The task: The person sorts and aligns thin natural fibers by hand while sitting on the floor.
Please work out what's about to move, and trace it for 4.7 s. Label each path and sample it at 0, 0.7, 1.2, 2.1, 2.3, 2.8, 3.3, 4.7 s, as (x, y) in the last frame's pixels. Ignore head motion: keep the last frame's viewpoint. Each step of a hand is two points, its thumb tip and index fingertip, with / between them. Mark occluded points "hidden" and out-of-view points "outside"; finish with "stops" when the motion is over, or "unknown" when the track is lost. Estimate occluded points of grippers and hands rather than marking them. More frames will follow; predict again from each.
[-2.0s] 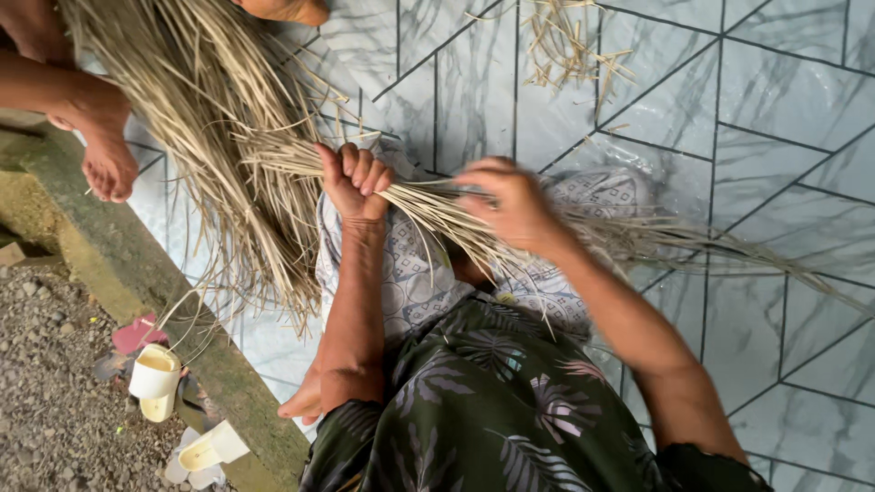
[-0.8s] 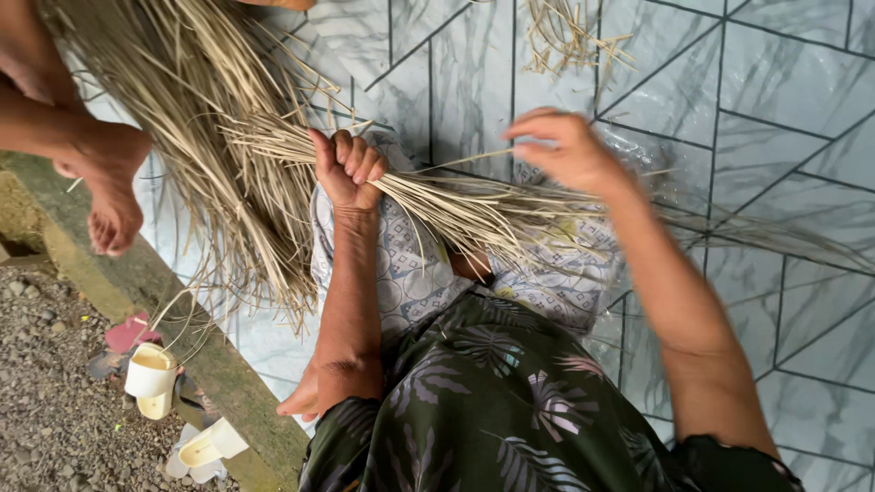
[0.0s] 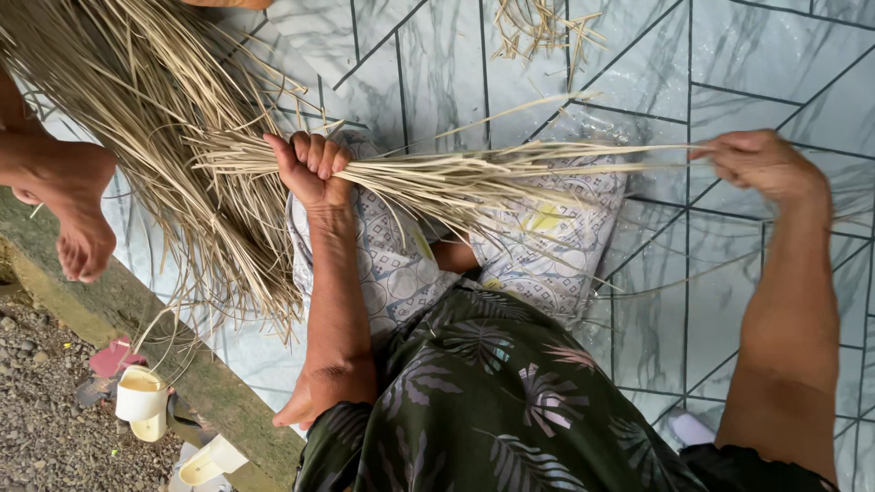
bundle of thin dried straw fibers: (390, 175) (399, 165) (407, 200) (307, 226) (301, 231) (315, 230) (330, 217) (332, 230)
left hand: (266, 138)/(300, 163) (283, 136)/(326, 160) (266, 163)/(298, 194) (138, 187)/(190, 218) (137, 190)/(193, 218) (161, 186)/(209, 217) (198, 171)/(247, 203) (177, 189)/(232, 219)
right hand: (702, 166)/(694, 151) (384, 193)/(367, 175) (564, 119)/(557, 141) unknown

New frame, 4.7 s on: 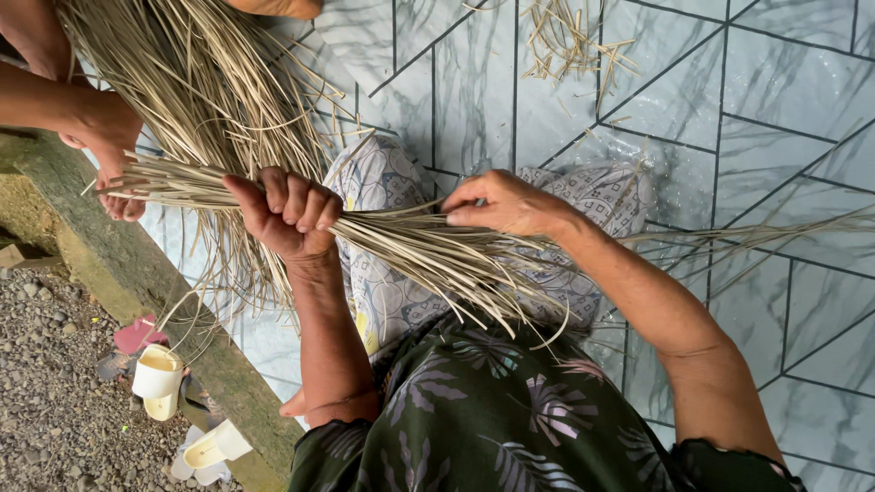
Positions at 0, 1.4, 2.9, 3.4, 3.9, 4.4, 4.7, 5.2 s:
right hand: (453, 216)/(447, 214) (708, 135)/(695, 136) (495, 213)/(493, 227) (506, 217)/(507, 224) (514, 211)/(514, 230) (498, 210)/(498, 214) (565, 155)/(565, 162) (521, 207)/(518, 215)

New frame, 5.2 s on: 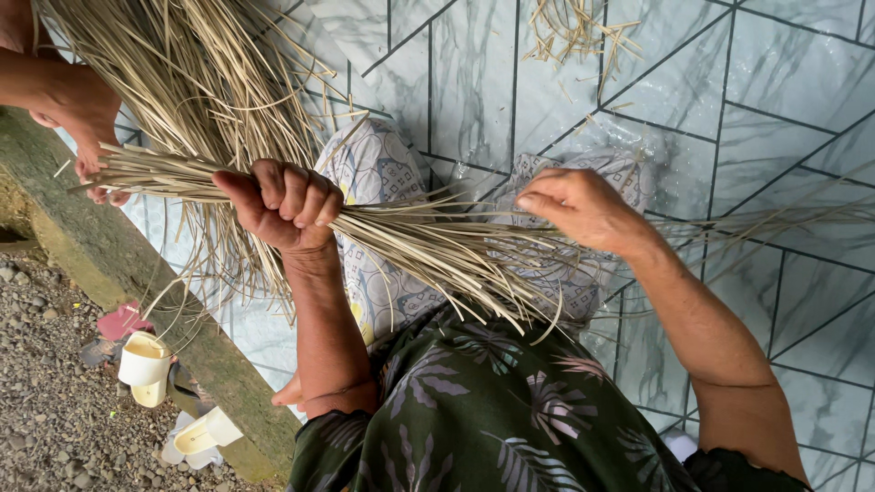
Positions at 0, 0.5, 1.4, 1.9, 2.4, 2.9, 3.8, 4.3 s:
left hand: (216, 175)/(269, 209) (221, 170)/(273, 206) (226, 168)/(277, 202) (233, 170)/(283, 205) (213, 178)/(271, 207) (206, 187)/(267, 211) (207, 187)/(263, 214) (226, 172)/(279, 202)
right hand: (523, 199)/(519, 206) (487, 203)/(480, 217) (453, 210)/(456, 208) (471, 187)/(467, 191) (649, 70)/(660, 74) (573, 134)/(567, 119) (470, 186)/(451, 185) (460, 199)/(456, 200)

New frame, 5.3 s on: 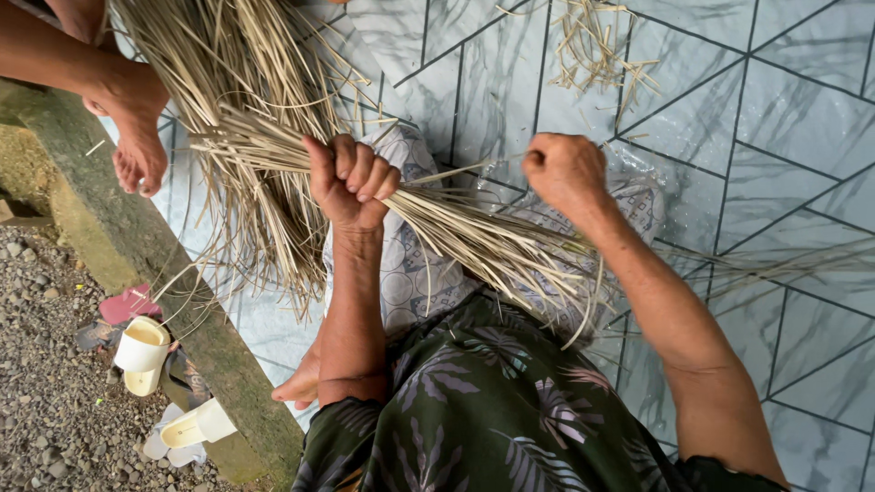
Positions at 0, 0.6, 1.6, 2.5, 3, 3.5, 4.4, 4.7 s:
bundle of thin dried straw fibers: (407, 205) (401, 207) (390, 221) (410, 215) (392, 213) (387, 224) (415, 261) (422, 252)
left hand: (304, 139)/(341, 177) (284, 142)/(324, 178) (254, 164)/(299, 200) (293, 144)/(330, 187) (252, 153)/(293, 190) (249, 153)/(290, 192) (335, 156)/(339, 194) (352, 152)/(353, 189)
right hand: (528, 161)/(527, 164) (682, 166)/(674, 166) (562, 184)/(545, 155) (510, 161)/(510, 167) (687, 147)/(682, 152) (624, 150)/(621, 132) (637, 333)/(629, 298) (636, 161)/(673, 131)

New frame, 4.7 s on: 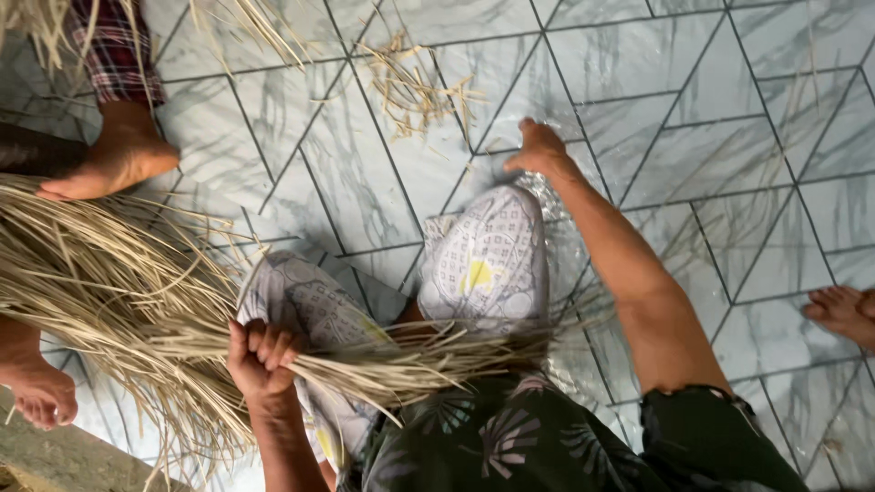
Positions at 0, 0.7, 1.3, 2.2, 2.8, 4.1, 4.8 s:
bundle of thin dried straw fibers: (344, 369) (332, 351) (332, 359) (351, 355) (305, 389) (323, 355) (325, 356)
right hand: (503, 173)/(520, 131) (429, 85)/(440, 79) (444, 193)/(445, 184) (453, 230)/(441, 214) (445, 217)/(436, 204) (442, 216)/(431, 192) (449, 222)/(431, 190)

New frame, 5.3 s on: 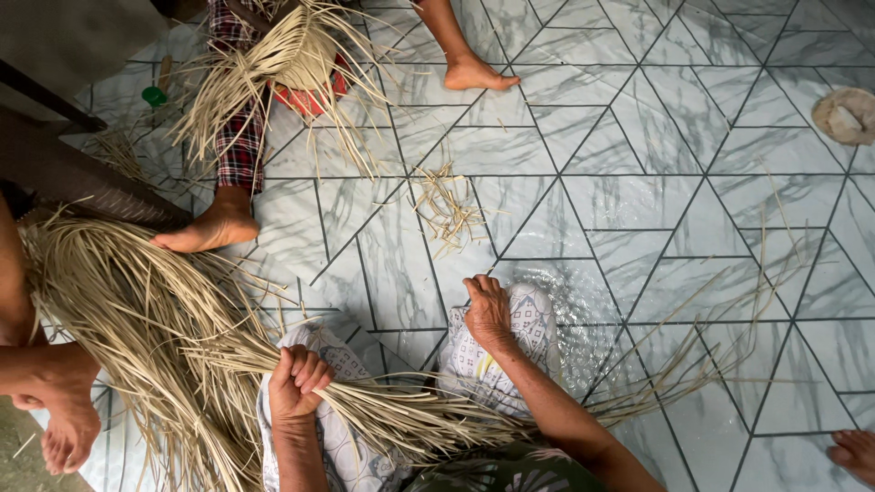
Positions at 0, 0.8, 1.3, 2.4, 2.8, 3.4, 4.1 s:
bundle of thin dried straw fibers: (358, 403) (353, 405) (351, 402) (386, 362) (380, 350) (363, 349) (408, 374)
left hand: (286, 348)/(294, 373) (284, 345)/(293, 371) (287, 346)/(294, 372) (343, 301)/(345, 333) (350, 318)/(351, 309) (263, 314)/(293, 344) (368, 317)/(372, 350)
right hand: (478, 309)/(464, 282) (466, 301)/(465, 302) (458, 300)/(467, 304) (367, 382)/(377, 372) (362, 368)/(377, 370) (525, 354)/(523, 350) (398, 379)/(408, 370)

